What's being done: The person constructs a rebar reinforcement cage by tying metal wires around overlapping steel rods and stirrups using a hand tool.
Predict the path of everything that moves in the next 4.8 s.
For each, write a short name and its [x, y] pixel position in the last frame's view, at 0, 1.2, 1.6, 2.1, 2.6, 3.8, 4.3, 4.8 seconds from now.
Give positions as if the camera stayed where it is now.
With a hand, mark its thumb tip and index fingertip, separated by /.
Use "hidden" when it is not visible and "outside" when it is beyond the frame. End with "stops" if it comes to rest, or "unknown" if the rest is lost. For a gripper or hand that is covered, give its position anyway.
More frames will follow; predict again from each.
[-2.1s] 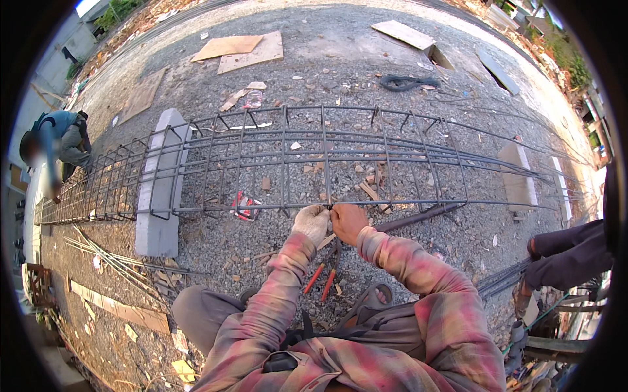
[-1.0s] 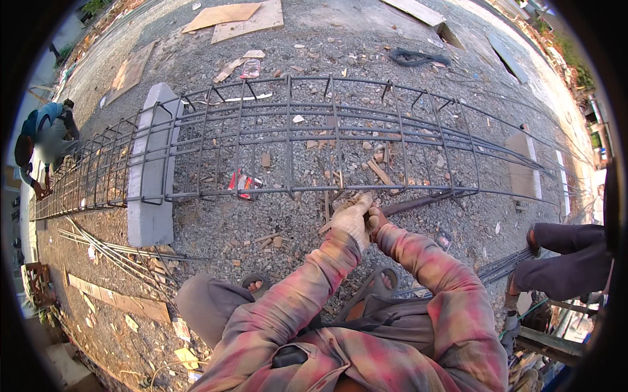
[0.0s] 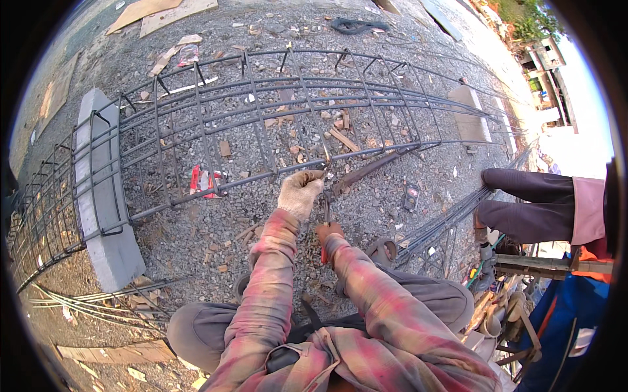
red-handled tying pincers: [326, 225] [337, 205] [322, 218] [319, 219] [345, 194] [347, 220] [348, 207] [333, 198]
left hand: [320, 182]/[322, 175] [322, 180]/[323, 173] [321, 179]/[323, 171] [309, 179]/[313, 171] [317, 178]/[320, 171] [341, 180]/[344, 178] [334, 164]/[328, 169] [317, 150]/[319, 156]
right hand: [317, 226]/[325, 225] [334, 216]/[334, 213] [315, 223]/[320, 219] [304, 217]/[299, 234] [348, 220]/[346, 200] [349, 205]/[336, 228] [348, 223]/[353, 212] [340, 224]/[344, 217]

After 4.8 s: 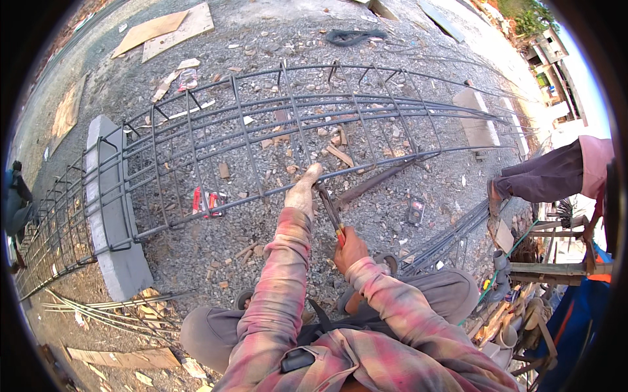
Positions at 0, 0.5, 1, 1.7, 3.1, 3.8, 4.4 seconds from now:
red-handled tying pincers: [333, 216] [328, 219] [339, 248] [356, 243] [332, 241] [341, 235] [332, 244]
left hand: [313, 169]/[316, 174] [305, 166]/[310, 175] [325, 183]/[347, 194] [344, 183]/[353, 199] [329, 193]/[333, 200] [325, 192]/[330, 199] [324, 204]/[318, 204]
right hand: [339, 242]/[344, 235] [331, 249]/[332, 242] [345, 245]/[337, 249] [347, 242]/[343, 241] [346, 231]/[330, 246] [337, 215]/[325, 240] [324, 230]/[316, 244]

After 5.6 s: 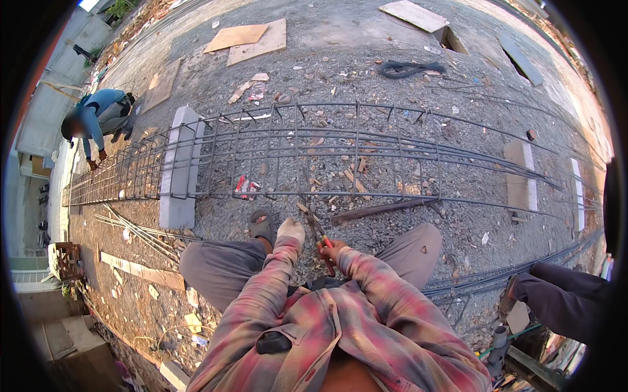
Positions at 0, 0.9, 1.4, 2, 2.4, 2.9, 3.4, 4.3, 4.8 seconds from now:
red-handled tying pincers: [321, 240] [337, 243] stops
rectangular steel stirrup: [356, 155] [356, 148] [338, 147] stops
left hand: [299, 221]/[297, 222] [309, 213]/[312, 210] [315, 222]/[321, 217] [314, 257]/[322, 253] [312, 255]/[318, 251] [313, 250]/[321, 245] [317, 252]/[330, 249] [331, 237]/[339, 234] [323, 187]/[325, 185]
right hand: [320, 249]/[319, 245] [355, 170]/[360, 171] [343, 169]/[348, 170] [345, 169]/[350, 170] [346, 171]/[351, 172] [326, 162]/[333, 157] [304, 152]/[311, 152] [315, 151]/[319, 150] [349, 176]/[342, 181]

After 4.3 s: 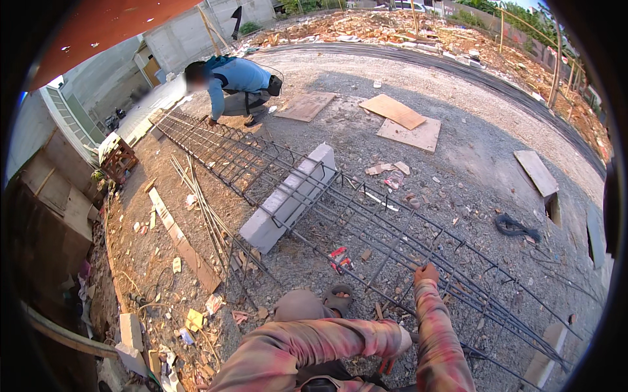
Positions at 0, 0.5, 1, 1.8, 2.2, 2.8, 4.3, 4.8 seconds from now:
thin tie wire: hidden hidden hidden [400, 335] [411, 321] [419, 324] [424, 322] [427, 320]
left hand: [398, 351]/[403, 351] [420, 309]/[421, 307] [424, 330]/[426, 329] [390, 347]/[392, 347] [408, 329]/[411, 326] [422, 329]/[418, 325] [425, 325]/[419, 326] [426, 325]/[422, 326]
right hand: [420, 268]/[423, 269] [443, 311]/[434, 311] [454, 316]/[448, 315] [405, 332]/[402, 334] [430, 311]/[433, 302] [432, 311]/[436, 308] [424, 329]/[427, 325] [429, 320]/[430, 319]

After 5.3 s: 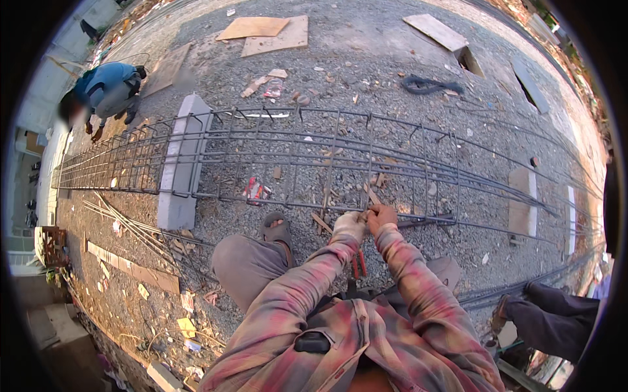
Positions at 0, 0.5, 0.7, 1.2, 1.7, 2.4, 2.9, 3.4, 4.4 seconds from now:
red-handled tying pincers: [358, 261] [358, 261] [359, 260] [360, 260] [348, 246] [366, 252] [363, 246] [372, 267] [372, 259]
thin tie wire: [365, 214] [360, 215] [362, 216] [358, 219] [352, 219] [359, 216] [358, 218] [364, 218] hidden
left hand: [367, 215]/[363, 218] [358, 217]/[353, 220] [358, 216]/[358, 222] [367, 225]/[368, 228] [346, 224]/[345, 221] [352, 226]/[353, 220] [353, 228]/[352, 223] [375, 226]/[378, 231] [370, 215]/[373, 230]
right hand: [368, 212]/[370, 209] [362, 218]/[366, 213] [362, 219]/[364, 213] [351, 249]/[358, 243] [346, 261]/[354, 253] [356, 268]/[355, 268] [359, 264]/[360, 263] [367, 262]/[356, 269] [361, 271]/[358, 275]

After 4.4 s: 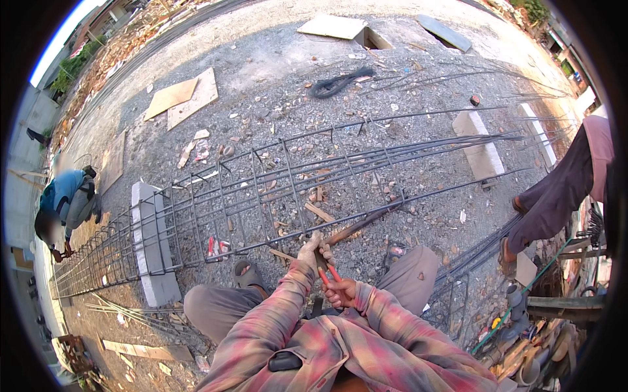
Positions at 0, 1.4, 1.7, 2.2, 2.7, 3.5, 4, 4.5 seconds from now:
red-handled tying pincers: [326, 270] [330, 277] [335, 278] [311, 298] stops
rectangular steel stirrup: [351, 173] [351, 173] [351, 173] [356, 175] [338, 179] stops
left hand: [314, 232]/[323, 243] [320, 233]/[326, 241] [330, 244]/[327, 253] [312, 265]/[304, 260] [313, 269]/[307, 264] stops
right hand: [325, 284]/[325, 288] [335, 274]/[328, 284] [331, 283]/[332, 289] [363, 198]/[368, 194] [349, 202]/[352, 201] [343, 204]/[346, 201] [340, 204]/[344, 201] [397, 191]/[401, 187]

